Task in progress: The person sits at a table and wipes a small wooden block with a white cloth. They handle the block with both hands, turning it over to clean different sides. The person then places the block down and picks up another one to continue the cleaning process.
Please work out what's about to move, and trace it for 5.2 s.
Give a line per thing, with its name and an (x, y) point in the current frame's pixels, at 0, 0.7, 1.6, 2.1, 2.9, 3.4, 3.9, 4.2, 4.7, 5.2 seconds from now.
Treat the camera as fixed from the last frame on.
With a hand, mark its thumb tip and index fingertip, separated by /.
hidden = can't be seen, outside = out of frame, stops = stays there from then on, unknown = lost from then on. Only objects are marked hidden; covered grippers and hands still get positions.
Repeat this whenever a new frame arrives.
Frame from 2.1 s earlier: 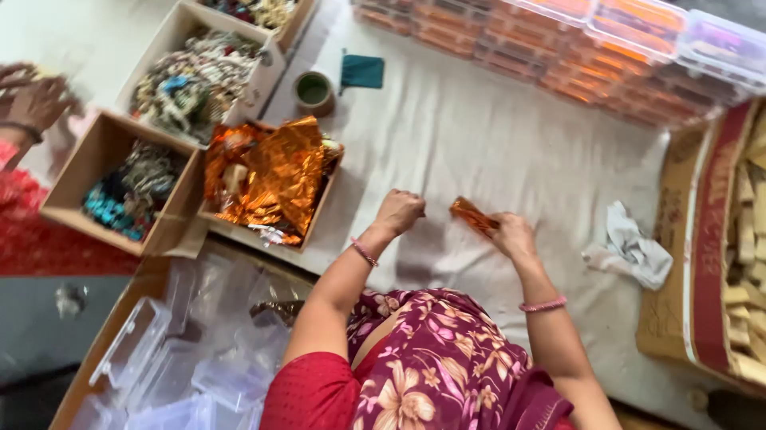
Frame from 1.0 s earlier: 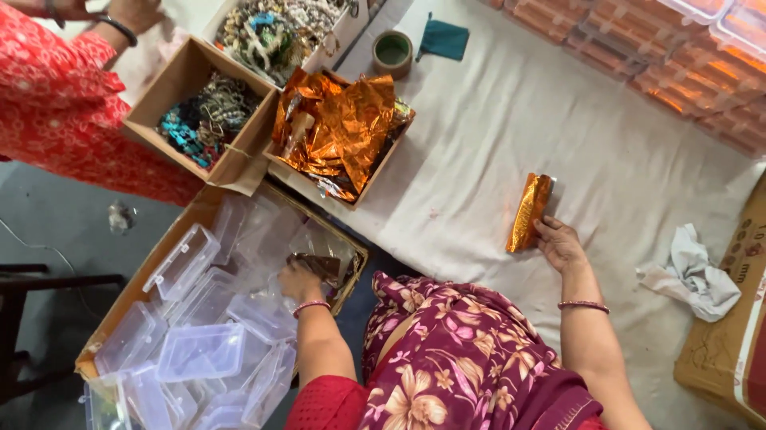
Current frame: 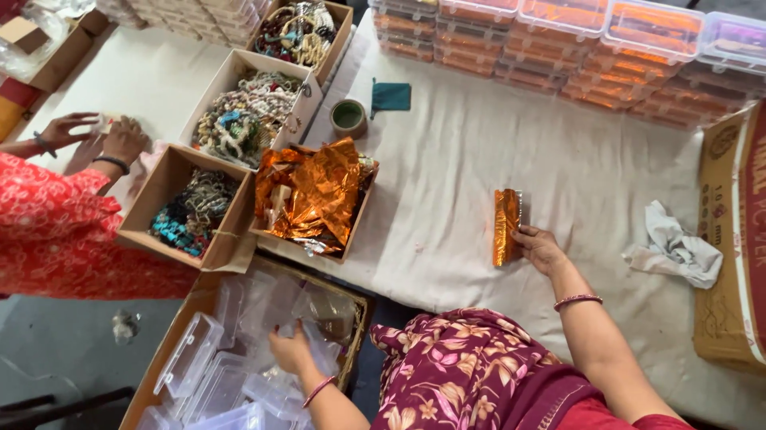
orange foil-wrapped packet: (506, 227) (561, 207) (480, 204) (480, 200) (475, 193) (483, 191) (481, 183) (512, 137) (521, 107) (521, 107)
clear plastic hinged box: (314, 346) (470, 189) (482, 212) (483, 209) (480, 206) (485, 205) (480, 194) (510, 148) (521, 118) (521, 118)
left hand: (299, 320)/(275, 328) (497, 219)/(517, 195) (474, 211)/(475, 195) (479, 220)/(475, 200) (464, 204)/(472, 191) (481, 226)/(480, 202) (455, 228)/(470, 218) (462, 224)/(469, 216) (463, 226)/(469, 219) (461, 233)/(466, 225)
right hand: (514, 233)/(513, 226) (564, 223)/(567, 213) (490, 211)/(484, 202) (485, 204)/(480, 198) (491, 189)/(490, 189) (526, 159)/(543, 150) (495, 223)/(495, 203) (522, 168)/(523, 161) (528, 187)/(545, 161) (673, 266)/(700, 254)

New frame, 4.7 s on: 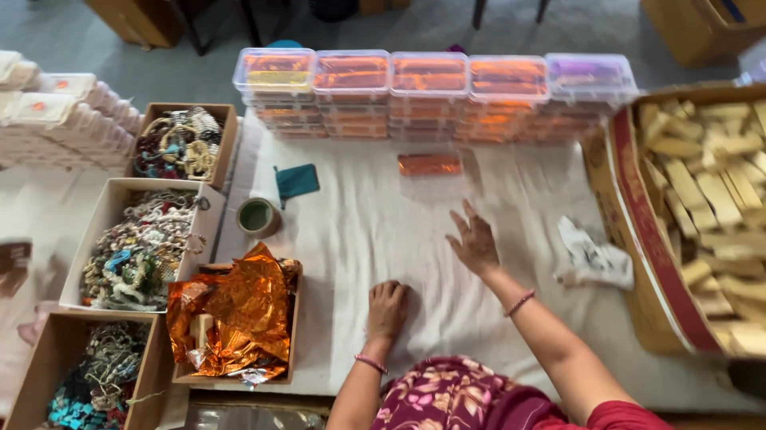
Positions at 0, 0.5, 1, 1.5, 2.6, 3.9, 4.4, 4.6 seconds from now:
crumpled orange foil sheet: (255, 301) (255, 301) (255, 301) (238, 298) (243, 305) (223, 314) (263, 317) (263, 317)
pink polished stone: hidden hidden hidden (225, 331) hidden (211, 330) (252, 307) (252, 307)
left hand: (404, 297)/(406, 288) (405, 301)/(406, 292) (278, 308)/(237, 322) (270, 303)/(245, 296) (244, 321)/(239, 304) (264, 295)/(243, 284) (410, 287)/(405, 271) (414, 290)/(407, 276)
right hand: (448, 238)/(453, 212) (592, 276)/(607, 259) (587, 265)/(598, 249) (484, 259)/(491, 240) (266, 343)/(248, 318) (406, 289)/(401, 275) (686, 221)/(691, 217) (702, 229)/(709, 227)

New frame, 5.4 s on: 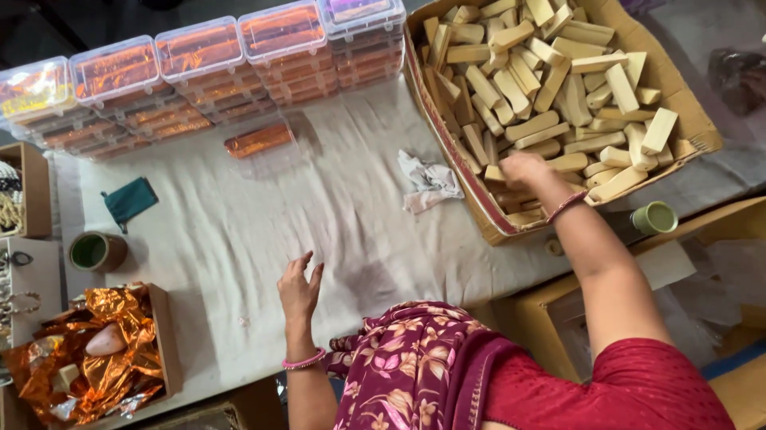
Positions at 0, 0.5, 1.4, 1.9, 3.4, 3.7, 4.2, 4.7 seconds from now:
white cloth: (427, 182) (427, 182) (427, 182) (431, 174) (292, 238) (288, 243) (283, 233) (282, 228)
small pale wooden block: hidden hidden (326, 251) (321, 256) (307, 254) (308, 260) (316, 246) (310, 245)
small pale wooden block: hidden hidden (311, 223) (325, 236) stops
left hand: (320, 266)/(309, 254) (315, 284)/(304, 269) (313, 289)/(302, 270) (316, 265)/(316, 246) (282, 236)/(313, 239) (286, 230)/(308, 250) (307, 232)/(322, 243) (296, 233)/(317, 240)
right hand: (513, 177)/(507, 172) (549, 166)/(543, 152) (348, 218)/(349, 196) (425, 205)/(422, 162) (318, 250)/(300, 242) (308, 253)/(292, 246) (321, 239)/(303, 230) (322, 238)/(310, 222)

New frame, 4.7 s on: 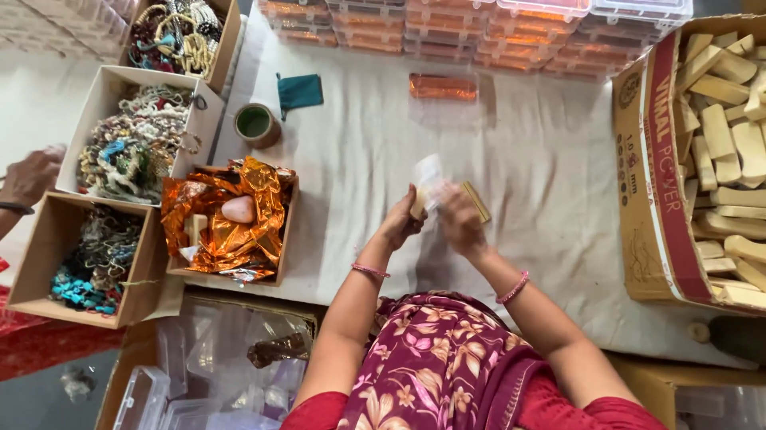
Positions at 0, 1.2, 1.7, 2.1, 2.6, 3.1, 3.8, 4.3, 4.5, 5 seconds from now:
white cloth: (430, 177) (449, 182) (443, 210) (416, 208) (412, 225) (415, 200) (454, 196) (481, 188) (465, 203) (474, 208)
small pale wooden block: (420, 202) (436, 215) (443, 200) (426, 192) (407, 201) (424, 192) (434, 229) (428, 199) (406, 204) (406, 204)
small pale wooden block: (475, 203) (475, 203) (475, 203) (475, 203) (475, 203) (475, 203) (475, 203) (475, 203) (464, 210) (440, 224)
left hand: (411, 185)/(425, 200) (433, 207)/(438, 213) (428, 204)/(439, 198) (407, 191)/(419, 179) (395, 195)/(395, 182) (394, 183)/(420, 173) (442, 204)/(452, 195) (439, 200)/(435, 183) (433, 214)/(444, 194) (445, 220)/(439, 207)
right hand: (441, 202)/(439, 182) (453, 183)/(460, 173) (450, 184)/(450, 180) (417, 223)/(414, 200) (419, 229)/(413, 211) (409, 225)/(420, 194) (458, 181)/(454, 177) (475, 197)/(483, 187) (468, 220)/(469, 201) (490, 188)/(483, 184)

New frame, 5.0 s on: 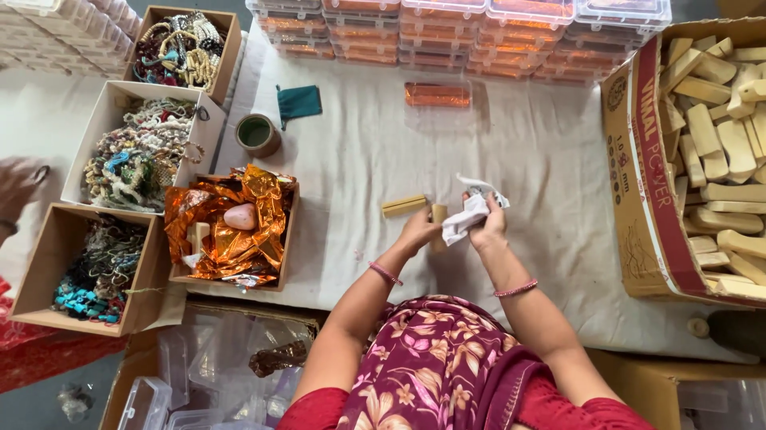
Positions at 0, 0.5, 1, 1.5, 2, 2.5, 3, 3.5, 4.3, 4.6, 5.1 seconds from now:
white cloth: (472, 210) (445, 191) (429, 184) (457, 168) (435, 194) (403, 224) (416, 215) (452, 185) (435, 169) (434, 164) (451, 173)
small pale wooden block: (405, 205) (405, 205) (405, 205) (405, 205) (405, 205) (405, 205) (405, 205) (405, 205) (427, 213) (434, 209) (430, 199)
small pale wooden block: (438, 225) (437, 231) (429, 218) (437, 215) (424, 222) (432, 207) (438, 216) (444, 226) (451, 237) (454, 242) (454, 242)
left hand: (444, 224)/(438, 212) (438, 209)/(447, 205) (428, 205)/(438, 207) (434, 205)/(441, 200) (426, 204)/(429, 200) (417, 202)/(426, 195) (421, 210)/(434, 206) (441, 215)/(444, 196) (426, 198)/(436, 195) (430, 200)/(436, 205) (426, 189)/(434, 183)
right hand: (487, 192)/(480, 189) (449, 191)/(452, 183) (433, 208)/(434, 186) (455, 202)/(455, 184) (441, 218)/(446, 200) (423, 236)/(423, 220) (426, 238)/(422, 217) (450, 194)/(457, 186) (426, 206)/(437, 177) (445, 181)/(443, 177) (455, 196)/(460, 190)

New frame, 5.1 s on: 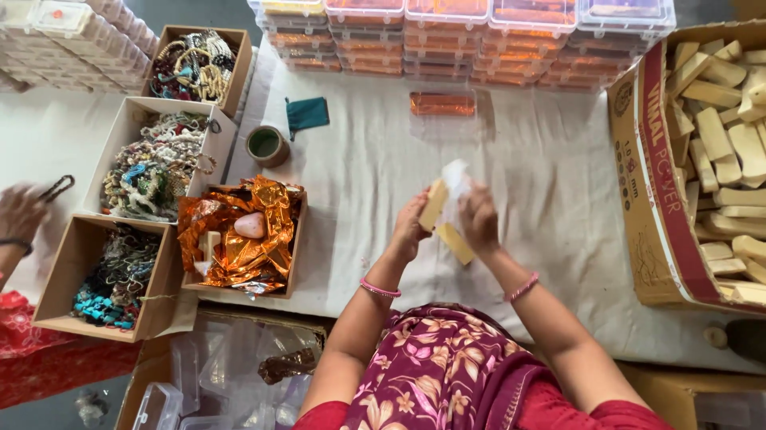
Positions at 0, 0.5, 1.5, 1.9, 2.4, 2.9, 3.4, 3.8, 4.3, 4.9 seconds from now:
white cloth: (456, 179) (453, 204) (435, 222) (442, 243) (431, 226) (437, 208) (463, 232) (437, 214) (447, 214) (455, 223)
small pale wooden block: (433, 204) (435, 205) (427, 205) (424, 205) (438, 199) (436, 209) (434, 218) (431, 220) (428, 223) (438, 219)
small pale wooden block: (455, 242) (455, 242) (455, 242) hidden hidden hidden (452, 226) (452, 229) (452, 233) (452, 237)
left hand: (431, 196)/(439, 189) (426, 201)/(439, 201) (449, 227)/(449, 215) (425, 194)/(424, 190) (427, 199)/(440, 193) (433, 217)/(441, 206) (437, 224)/(431, 206) (434, 202)/(445, 190) (428, 215)/(414, 202) (440, 235)/(431, 210)
right hand: (460, 202)/(465, 197) (444, 218)/(447, 204) (431, 229)/(430, 209) (431, 239)/(433, 225) (425, 223)/(428, 214) (435, 224)/(435, 212) (452, 235)/(460, 216) (430, 216)/(435, 197) (444, 200)/(450, 195) (449, 225)/(456, 212)

